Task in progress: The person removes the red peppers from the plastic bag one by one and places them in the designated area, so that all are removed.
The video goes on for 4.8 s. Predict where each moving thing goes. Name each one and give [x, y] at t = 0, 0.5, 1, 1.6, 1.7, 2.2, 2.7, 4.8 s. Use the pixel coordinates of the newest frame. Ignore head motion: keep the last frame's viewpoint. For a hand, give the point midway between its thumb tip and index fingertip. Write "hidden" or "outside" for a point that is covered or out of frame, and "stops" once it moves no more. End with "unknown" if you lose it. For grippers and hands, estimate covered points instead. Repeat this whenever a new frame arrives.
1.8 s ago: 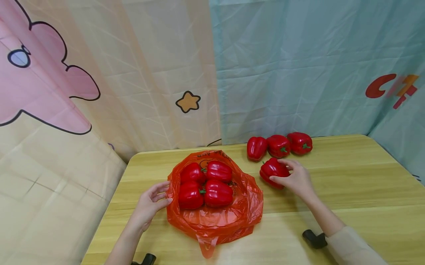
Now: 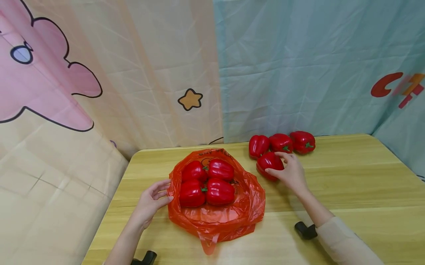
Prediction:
right hand: [271, 162] [269, 159] [254, 165] [234, 179] [231, 182] [223, 189] [217, 193] [215, 194]

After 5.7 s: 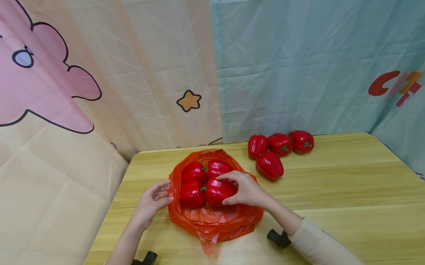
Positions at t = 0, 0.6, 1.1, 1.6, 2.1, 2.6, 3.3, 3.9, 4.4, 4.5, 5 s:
red bell pepper: [220, 191] [228, 186] [240, 178] [255, 171] [271, 169] [287, 169] [305, 171] [304, 174] [299, 168] [299, 167] [296, 164]
right hand: [217, 192] [225, 185] [239, 178] [255, 171] [270, 168] [287, 167] [306, 168] [303, 171] [298, 166] [298, 165] [294, 161]

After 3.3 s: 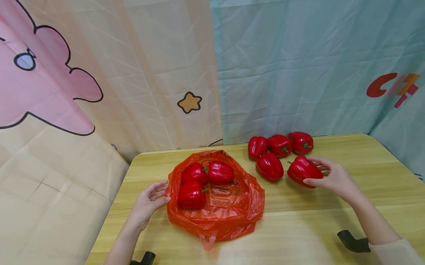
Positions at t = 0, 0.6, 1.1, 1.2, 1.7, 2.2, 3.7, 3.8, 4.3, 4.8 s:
red bell pepper: [305, 172] [303, 175] [299, 169] [298, 168] [295, 164] stops
right hand: [306, 169] [303, 172] [298, 167] [297, 166] [294, 162] [295, 161] [223, 159] [216, 162] [195, 178] [188, 190]

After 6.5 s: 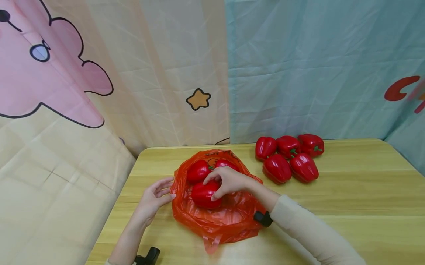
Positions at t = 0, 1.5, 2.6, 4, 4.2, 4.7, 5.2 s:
red bell pepper: [207, 195] [235, 171] [298, 159] [334, 168] stops
right hand: [206, 193] [240, 169] [305, 157] [339, 165] [338, 166] stops

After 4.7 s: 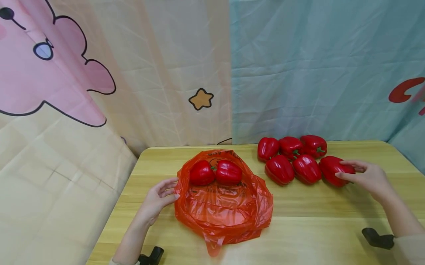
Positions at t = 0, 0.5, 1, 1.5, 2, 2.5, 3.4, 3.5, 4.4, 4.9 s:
right hand: [340, 168] [339, 167] [336, 164] [334, 152] [297, 139] [255, 144] [227, 155] [226, 156] [224, 170] [222, 173]

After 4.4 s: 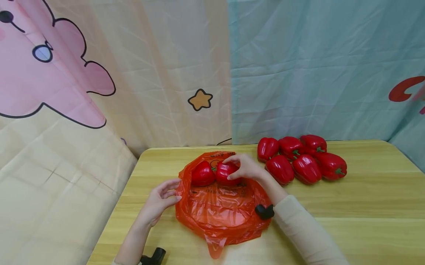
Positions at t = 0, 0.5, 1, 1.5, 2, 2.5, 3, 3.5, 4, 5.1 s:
red bell pepper: [228, 174] [226, 174] [226, 173] [226, 173] [226, 172] [231, 169] [244, 168] [271, 169] [293, 179] [300, 200]
right hand: [224, 171] [222, 173] [221, 172] [221, 171] [223, 167] [227, 166] [241, 164] [269, 164] [291, 175] [299, 195]

